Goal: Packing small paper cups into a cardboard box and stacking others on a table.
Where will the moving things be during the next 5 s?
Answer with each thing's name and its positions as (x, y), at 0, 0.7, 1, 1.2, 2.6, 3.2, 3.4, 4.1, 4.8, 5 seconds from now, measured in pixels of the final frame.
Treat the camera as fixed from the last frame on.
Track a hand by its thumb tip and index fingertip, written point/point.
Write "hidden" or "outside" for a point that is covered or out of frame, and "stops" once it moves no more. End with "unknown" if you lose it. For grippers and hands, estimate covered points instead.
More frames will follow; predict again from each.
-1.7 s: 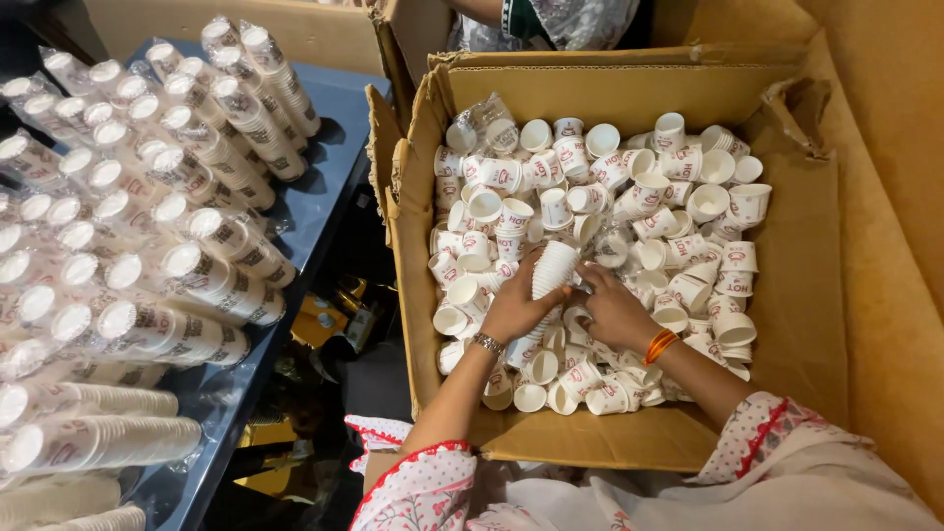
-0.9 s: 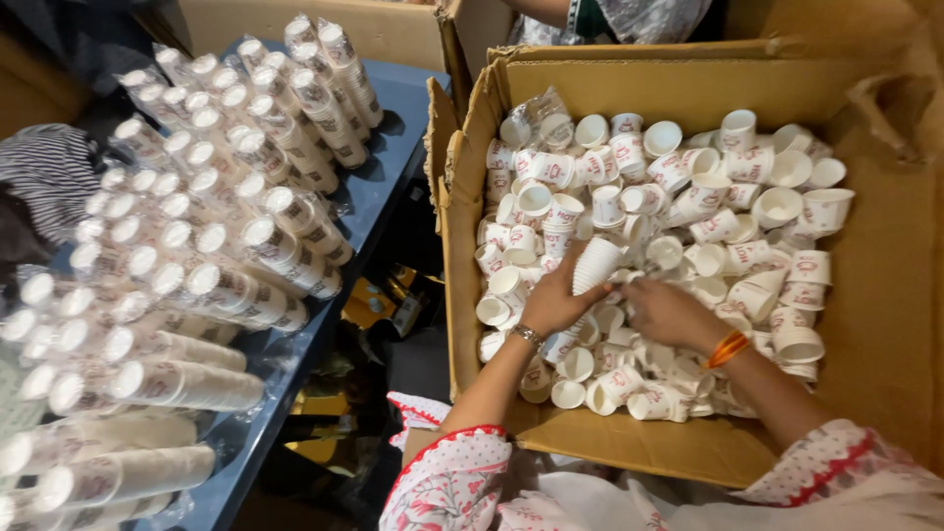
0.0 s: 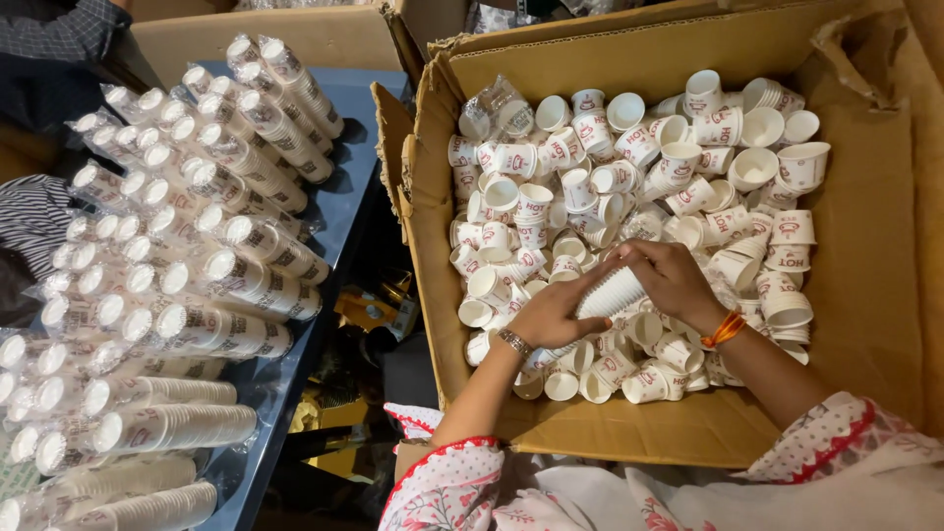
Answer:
stack of nested white paper cups: (597, 304) (541, 263) (540, 270) (550, 275) (562, 298) (565, 304) (572, 312) (571, 310) (584, 286) (584, 287)
clear plastic sleeve: hidden hidden hidden hidden (606, 301) (615, 331) (649, 347) (652, 339) (655, 271) (655, 259)
left hand: (607, 326)/(613, 254) (554, 249)/(525, 204) (537, 243)/(529, 218) (546, 246)/(545, 224) (566, 259)/(583, 258) (569, 263)/(585, 262) (589, 275)/(600, 270) (586, 271)/(597, 261) (561, 259)/(576, 254) (568, 255)/(576, 255)
right hand: (623, 251)/(611, 257) (639, 319)/(611, 283) (663, 290)/(641, 276) (654, 278)/(646, 259) (625, 277)/(618, 248) (614, 298)/(618, 291) (621, 285)/(626, 279) (620, 281)/(625, 258) (569, 335)/(599, 253) (570, 334)/(591, 262)

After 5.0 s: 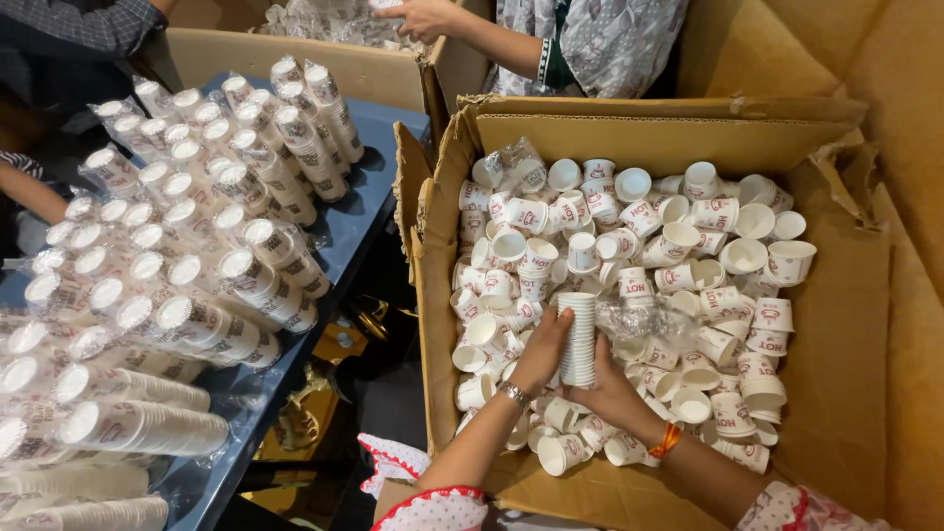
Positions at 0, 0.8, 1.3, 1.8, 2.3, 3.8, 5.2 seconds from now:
stack of nested white paper cups: (577, 342) (587, 350) (650, 317) (649, 322) (641, 338) (601, 359) (623, 338)
clear plastic sleeve: (646, 324) (633, 314) (588, 302) (623, 392) (607, 376) (578, 319) (600, 317)
left hand: (565, 310)/(571, 311) (589, 331)/(585, 321) (554, 319)/(555, 311) (588, 378)/(596, 361) (593, 363)/(604, 325) (583, 334)/(577, 307) (589, 329)/(590, 315)
right hand: (559, 388)/(586, 319) (566, 374)/(617, 298) (619, 345)/(655, 290) (623, 344)/(665, 295) (610, 360)/(658, 293) (599, 377)/(604, 320) (610, 348)/(625, 305)

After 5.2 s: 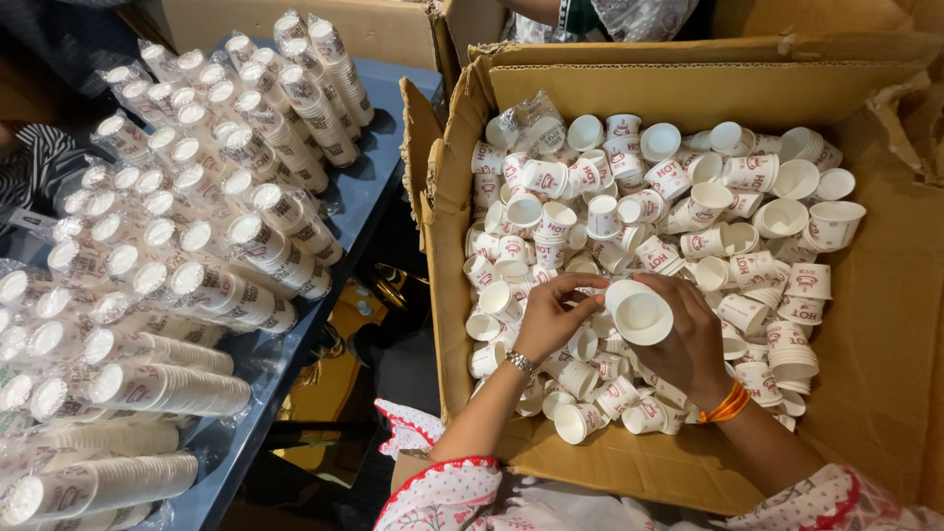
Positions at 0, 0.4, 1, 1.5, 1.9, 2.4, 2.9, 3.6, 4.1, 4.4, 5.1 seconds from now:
stack of nested white paper cups: (636, 310) (640, 308) (631, 299) (633, 290) (639, 311) (642, 312) (627, 303) (628, 303) (632, 305) (652, 311) (626, 307)
clear plastic sleeve: (612, 288) (610, 288) (607, 289) (606, 269) (612, 280) (633, 258) (638, 248) (644, 243) (648, 250) (659, 254) (657, 258)
left hand: (601, 300)/(603, 285) (600, 303)/(601, 285) (601, 306)/(605, 286) (606, 312)/(590, 249) (610, 307)/(606, 271) (606, 314)/(609, 270) (627, 377)/(622, 262) (622, 365)/(619, 267) (618, 364)/(622, 270) (604, 353)/(629, 272) (611, 370)/(627, 269)
right hand: (622, 321)/(638, 275) (615, 319)/(638, 278) (613, 329)/(630, 287) (617, 324)/(640, 285) (631, 328)/(637, 272) (627, 327)/(642, 269) (636, 321)/(640, 264) (661, 313)/(657, 259) (663, 309)/(663, 259) (650, 310)/(673, 255) (670, 301)/(673, 258)

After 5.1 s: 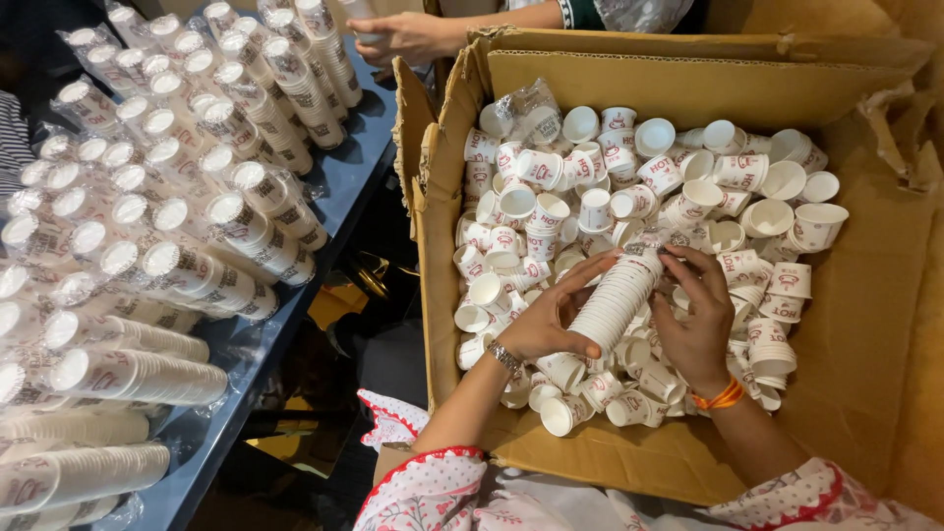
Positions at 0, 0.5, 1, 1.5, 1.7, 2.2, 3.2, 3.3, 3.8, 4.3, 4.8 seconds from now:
stack of nested white paper cups: (617, 299) (625, 306) (642, 321) (642, 316) (641, 315) (640, 315) (625, 297) (625, 295) (630, 293) (627, 299) (625, 301)
clear plastic sleeve: (649, 251) (651, 262) (660, 268) (650, 262) (650, 261) (654, 267) (640, 262) (640, 261) (650, 259) (654, 272) (652, 278)
left hand: (600, 362)/(619, 261) (603, 339)/(615, 274) (606, 357)/(627, 280) (611, 351)/(626, 278) (611, 349)/(626, 278) (611, 346)/(625, 278) (596, 306)/(613, 272) stops
right hand: (659, 295)/(665, 251) (676, 286)/(669, 262) (685, 282)/(680, 272) (683, 287)/(680, 280) (683, 288)/(679, 279) (678, 289)/(674, 280) (648, 311)/(641, 261) (656, 306)/(645, 258) (671, 291)/(670, 249) (667, 282)/(672, 280) (659, 295)/(664, 289)

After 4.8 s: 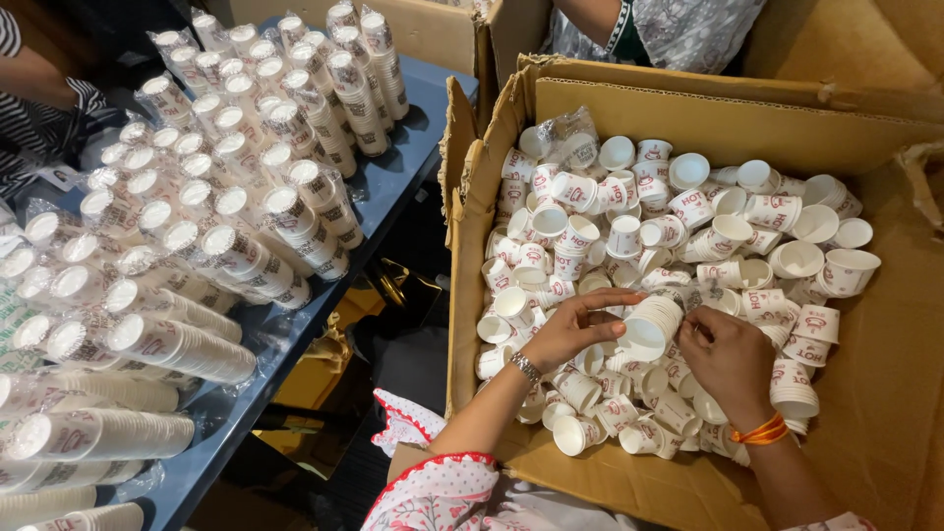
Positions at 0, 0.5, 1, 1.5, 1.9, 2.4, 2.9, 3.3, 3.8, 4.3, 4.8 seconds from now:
stack of nested white paper cups: (651, 327) (653, 334) (652, 351) (650, 361) (649, 368) (649, 374) (651, 369) (650, 372) (650, 359) (645, 361) (632, 323)
clear plastic sleeve: (679, 307) (675, 311) (666, 320) (666, 326) (668, 326) (673, 329) (670, 328) (662, 343) (666, 338) (661, 339) (646, 343)
left hand: (623, 330)/(639, 300) (627, 335)/(642, 305) (634, 352)/(647, 319) (637, 369)/(653, 321) (638, 382)/(655, 320) (638, 391)/(659, 330) (641, 384)/(656, 327) (641, 391)/(656, 333) (635, 365)/(649, 325) (634, 363)/(644, 320) (614, 313)/(621, 304)
right hand: (685, 325)/(690, 320) (688, 313)/(693, 308) (675, 320)/(682, 314) (663, 327)/(676, 314) (653, 335)/(672, 309) (663, 338)/(673, 303) (669, 331)/(677, 303) (673, 336)/(689, 329) (676, 341)/(680, 356) (675, 346)/(675, 369) (641, 353)/(657, 316)

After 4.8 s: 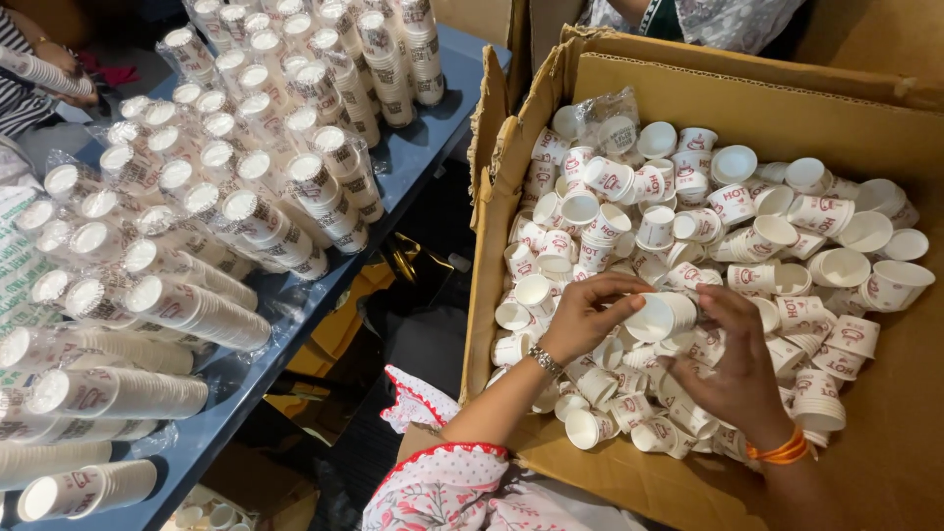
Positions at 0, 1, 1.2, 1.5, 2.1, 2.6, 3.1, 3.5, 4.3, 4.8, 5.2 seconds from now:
stack of nested white paper cups: (661, 316) (648, 361) (662, 364) (662, 362) (639, 352) (671, 328) (612, 332) (567, 335) (556, 368) (606, 310) (605, 315)
clear plastic sleeve: (674, 336) (630, 419) (655, 430) (654, 427) (612, 410) (666, 360) (602, 358) (559, 346) (548, 380) (601, 323) (601, 328)
left hand: (642, 304)/(650, 294) (656, 334)/(655, 321) (667, 357)/(664, 315) (667, 353)/(661, 328) (656, 315)/(645, 305) (667, 311)/(655, 298) (657, 267)/(642, 257) (629, 256)/(626, 258) (641, 273)/(625, 274) (650, 286)/(634, 245) (635, 262)/(617, 221)
right hand: (669, 347)/(689, 310) (672, 329)/(671, 315) (681, 324)/(676, 306) (674, 325)/(672, 300) (666, 331)/(668, 298) (675, 287)/(680, 261) (665, 252)/(645, 247) (605, 304)/(612, 311) (591, 328)/(615, 352) (657, 245)/(639, 267) (647, 270)/(637, 257)

